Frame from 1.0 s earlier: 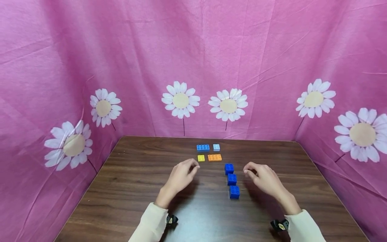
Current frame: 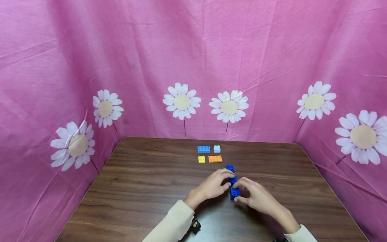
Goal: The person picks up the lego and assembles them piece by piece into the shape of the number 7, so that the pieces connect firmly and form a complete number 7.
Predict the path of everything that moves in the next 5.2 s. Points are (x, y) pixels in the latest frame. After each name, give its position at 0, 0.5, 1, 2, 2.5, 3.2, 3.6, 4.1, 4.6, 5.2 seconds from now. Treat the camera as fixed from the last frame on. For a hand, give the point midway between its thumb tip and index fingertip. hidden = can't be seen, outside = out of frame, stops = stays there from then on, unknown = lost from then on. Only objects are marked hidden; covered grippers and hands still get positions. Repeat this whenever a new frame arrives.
dark blue square brick: (232, 181) (229, 182) (224, 181) (216, 183) (214, 183) (212, 181) stops
dark blue square brick: (235, 193) (236, 193) (235, 194) (231, 188) (226, 177) (219, 171) (214, 172) stops
left hand: (237, 182) (234, 184) (230, 184) (221, 187) (219, 186) (217, 184) stops
right hand: (239, 196) (239, 197) (239, 195) (233, 190) (227, 180) (221, 175) (216, 174) stops

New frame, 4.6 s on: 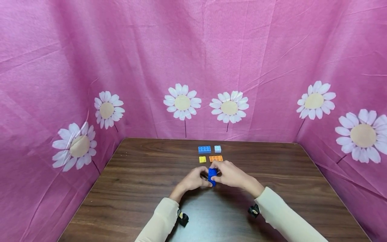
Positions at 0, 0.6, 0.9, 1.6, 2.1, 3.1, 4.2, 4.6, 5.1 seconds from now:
left hand: (216, 182) (216, 183) (216, 182) (216, 182) (216, 182) (216, 174) stops
right hand: (214, 177) (216, 177) (215, 177) (215, 177) (215, 177) (215, 177) (233, 165) (232, 170) (232, 172)

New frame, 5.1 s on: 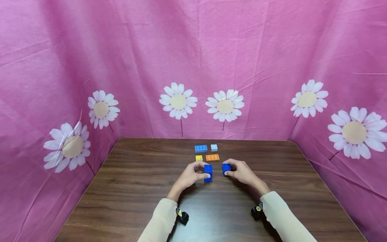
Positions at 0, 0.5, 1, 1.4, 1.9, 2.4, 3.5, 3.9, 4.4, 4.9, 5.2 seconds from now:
dark blue square brick: (227, 169) (226, 169) (225, 166) (221, 163) (216, 162) (210, 162) stops
right hand: (228, 170) (228, 169) (226, 167) (222, 164) (216, 164) (211, 165) stops

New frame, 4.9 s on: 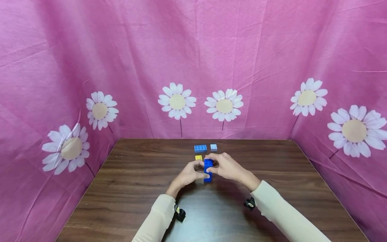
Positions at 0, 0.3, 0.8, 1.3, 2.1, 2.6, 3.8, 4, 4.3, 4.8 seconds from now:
left hand: (213, 173) (213, 173) (212, 174) (212, 173) (212, 173) (212, 173) (215, 173) (215, 173) (215, 167) (216, 165)
right hand: (209, 166) (209, 165) (210, 165) (210, 166) (218, 160) (223, 152) (220, 161) stops

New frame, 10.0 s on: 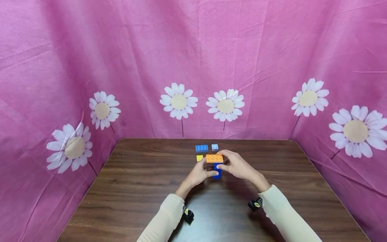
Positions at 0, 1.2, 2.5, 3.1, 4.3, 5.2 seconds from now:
dark blue square brick: (217, 176) (234, 173) stops
dark blue square brick: (218, 171) (235, 169) stops
dark blue square brick: (217, 166) (236, 163) stops
orange long brick: (215, 159) (234, 156) stops
light blue long brick: (201, 148) (201, 148) (202, 148) (202, 154) stops
yellow square brick: (200, 158) (200, 158) (199, 158) (203, 170) (204, 170) (202, 162)
left hand: (221, 167) (208, 173) (202, 149) (204, 157) (203, 158) (200, 153)
right hand: (221, 162) (241, 156) (203, 163) (206, 174) (206, 172) (205, 162)

